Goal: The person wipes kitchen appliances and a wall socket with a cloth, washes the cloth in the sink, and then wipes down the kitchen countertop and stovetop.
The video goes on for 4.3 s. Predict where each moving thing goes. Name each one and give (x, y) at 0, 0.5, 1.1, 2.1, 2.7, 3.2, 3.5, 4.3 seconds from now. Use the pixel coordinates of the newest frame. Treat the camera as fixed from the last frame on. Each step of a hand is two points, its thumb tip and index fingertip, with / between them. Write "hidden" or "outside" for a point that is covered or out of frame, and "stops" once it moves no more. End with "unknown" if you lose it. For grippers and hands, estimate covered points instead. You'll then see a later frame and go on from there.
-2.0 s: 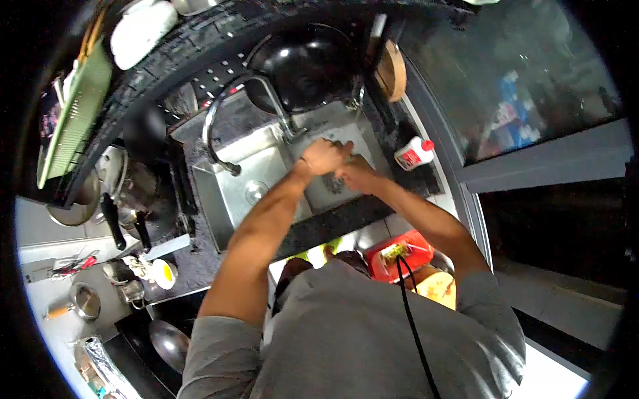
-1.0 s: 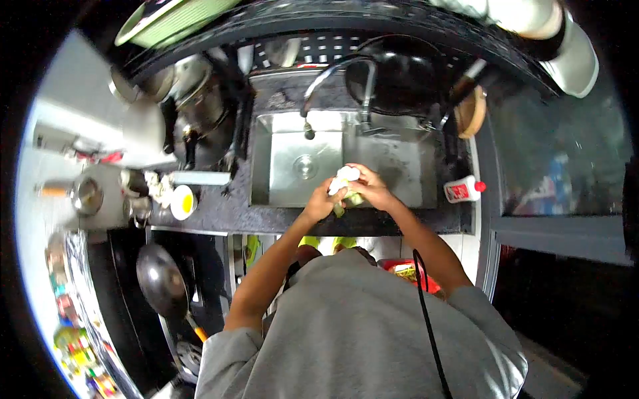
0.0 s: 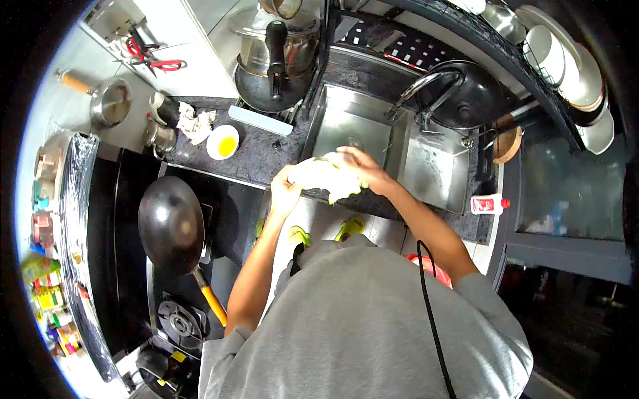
white cloth with green trim: (326, 177) (324, 185) (354, 188) (359, 163) (378, 137) (375, 134) (373, 129) (377, 142)
left hand: (305, 177)/(303, 171) (321, 183)/(316, 173) (331, 184)/(330, 176) (307, 233)/(306, 228) (365, 142)/(357, 132) (368, 130)/(370, 127) (369, 125)/(355, 121) (393, 148)/(387, 147)
right hand: (342, 165)/(337, 153) (346, 174)/(344, 173) (378, 165)/(373, 169) (354, 170)/(357, 169) (403, 131)/(400, 129) (387, 135)/(381, 126) (380, 134)/(384, 129) (386, 140)/(386, 128)

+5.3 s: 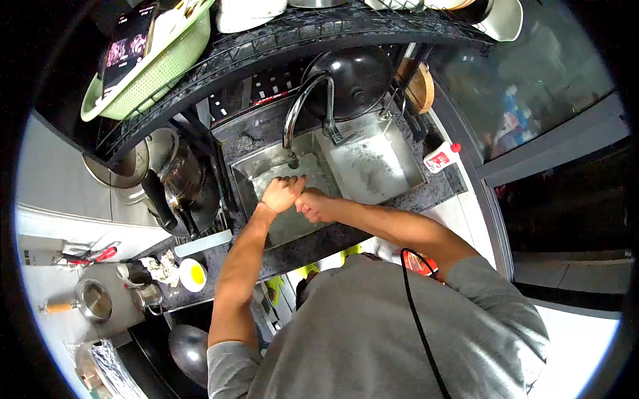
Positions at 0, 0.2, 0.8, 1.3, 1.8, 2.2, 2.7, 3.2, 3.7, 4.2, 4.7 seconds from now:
white cloth with green trim: (298, 196) (303, 193) (306, 184) (303, 186) (319, 193) (315, 194) (314, 197) (331, 194) (331, 194) (326, 184) (298, 100)
left hand: (296, 189)/(300, 179) (301, 185)/(308, 174) (311, 199)/(303, 185) (305, 192)/(290, 169) (311, 204)/(303, 198) (308, 201)/(301, 201) (305, 192)/(300, 203) (322, 207)/(311, 195) (324, 215)/(315, 204) (302, 205)/(299, 199) (266, 100)/(249, 101)
right hand: (296, 205)/(302, 206) (302, 203)/(308, 202) (316, 174)/(310, 168) (308, 177)/(305, 175) (320, 179)/(315, 176) (325, 185)/(319, 181) (338, 182)/(337, 181) (343, 187)/(342, 175) (344, 178)/(333, 166) (350, 154)/(346, 153) (319, 60)/(320, 55)

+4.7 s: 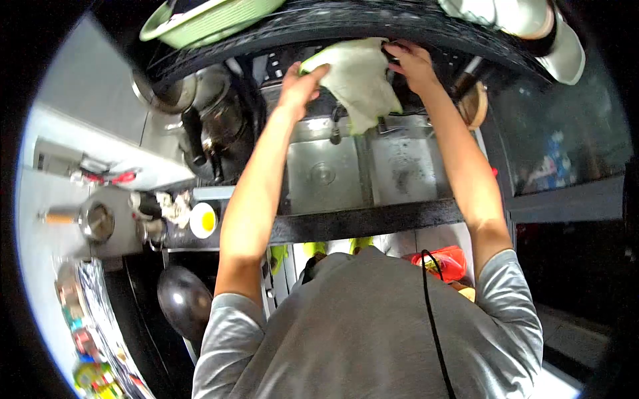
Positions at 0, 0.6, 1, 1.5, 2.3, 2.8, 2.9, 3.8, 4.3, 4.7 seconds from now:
stained beige rag: (175, 207) (175, 207) (175, 207) (172, 206) (154, 219) (333, 212) (369, 204) (400, 185) (379, 158) (385, 170)
left hand: (328, 70)/(310, 66) (244, 233)/(242, 230) (182, 222)/(176, 224) (188, 219)/(175, 206) (154, 232)/(150, 231) (319, 229)/(318, 216) (359, 214)/(353, 191) (326, 260)/(315, 250) (340, 258)/(334, 250) (337, 261)/(334, 256)
right hand: (387, 48)/(389, 44) (374, 171)/(370, 169) (360, 180)/(356, 177) (343, 197)/(339, 194) (338, 198)/(335, 194) (339, 232)/(327, 203) (352, 218)/(346, 210) (390, 183)/(390, 178) (376, 143)/(373, 144) (375, 167)/(372, 172)

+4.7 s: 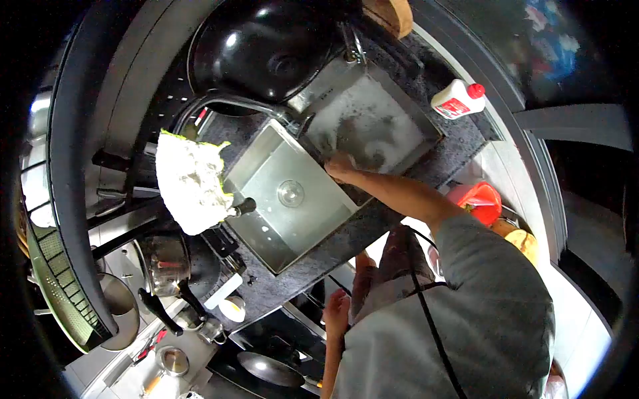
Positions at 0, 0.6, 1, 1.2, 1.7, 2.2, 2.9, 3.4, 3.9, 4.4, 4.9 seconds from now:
stained beige rag: (339, 159) (396, 159) (409, 132) (370, 85) (369, 94) (341, 99) (347, 146) (359, 153) (387, 134) (363, 139) (371, 128)
left hand: (345, 298)/(341, 290) (349, 289)/(343, 279) (350, 288)/(345, 279) (348, 293)/(344, 286) (357, 294)/(352, 288) (358, 290)/(352, 283) (360, 290)/(356, 283) (361, 286)/(356, 278) (361, 268)/(358, 263) (338, 126)/(354, 117) (379, 144)/(377, 130)
right hand: (326, 162)/(329, 167) (397, 162)/(399, 158) (404, 124)/(404, 122) (375, 98)/(372, 95) (372, 112)/(370, 98) (341, 90)/(345, 88) (356, 166)/(354, 159) (367, 160)/(368, 156) (383, 146)/(383, 136) (364, 153)/(361, 121) (368, 140)/(371, 120)

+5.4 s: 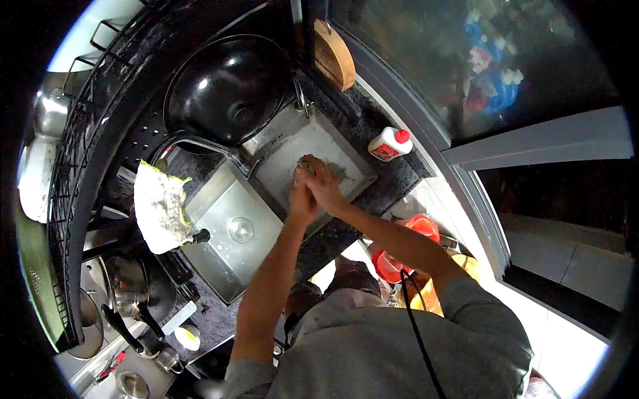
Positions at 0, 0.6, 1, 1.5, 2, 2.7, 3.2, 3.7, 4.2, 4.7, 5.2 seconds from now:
stained beige rag: (308, 168) (301, 169) (296, 178) (304, 179) (308, 190) (291, 214) (313, 223) (314, 214) (404, 179) (380, 187) (276, 278)
left hand: (301, 170)/(309, 161) (314, 187)/(319, 182) (319, 187)/(315, 185) (314, 193)/(308, 186) (302, 199)/(302, 188) (302, 224)/(290, 214) (319, 244)/(297, 230) (304, 224)/(309, 222) (319, 250)/(317, 242) (286, 288)/(287, 282) (275, 331)/(275, 324)
right hand: (300, 182)/(301, 158) (312, 181)/(292, 173) (308, 178)/(303, 168) (315, 187)/(315, 182) (306, 206)/(309, 198) (306, 202)/(300, 204) (310, 183)/(294, 188) (319, 203)/(313, 196) (398, 185)/(400, 175) (381, 196)/(381, 178) (280, 292)/(271, 276)

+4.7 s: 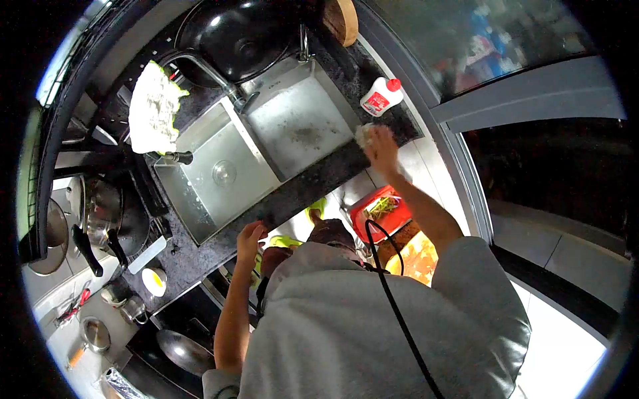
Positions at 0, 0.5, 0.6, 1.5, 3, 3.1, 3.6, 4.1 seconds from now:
stained beige rag: (367, 137) (251, 215) (235, 225) (370, 132) (186, 265) (190, 265) (173, 238) (182, 263)
small black metal piece: (171, 245) (171, 245) (171, 245) (171, 245) (171, 245) (176, 252) (194, 275) (226, 309)
left hand: (259, 226)/(261, 222) (242, 274)/(242, 268) (242, 288)/(243, 283) (241, 267)/(242, 263) (181, 281)/(176, 279) (173, 265)/(164, 262) (185, 280)/(183, 280) (218, 316)/(214, 315)
right hand: (367, 146)/(369, 129) (253, 232)/(246, 212) (237, 242)/(229, 223) (372, 140)/(375, 127) (196, 278)/(184, 268) (195, 278)/(188, 273) (166, 233)/(162, 224) (185, 272)/(172, 262)

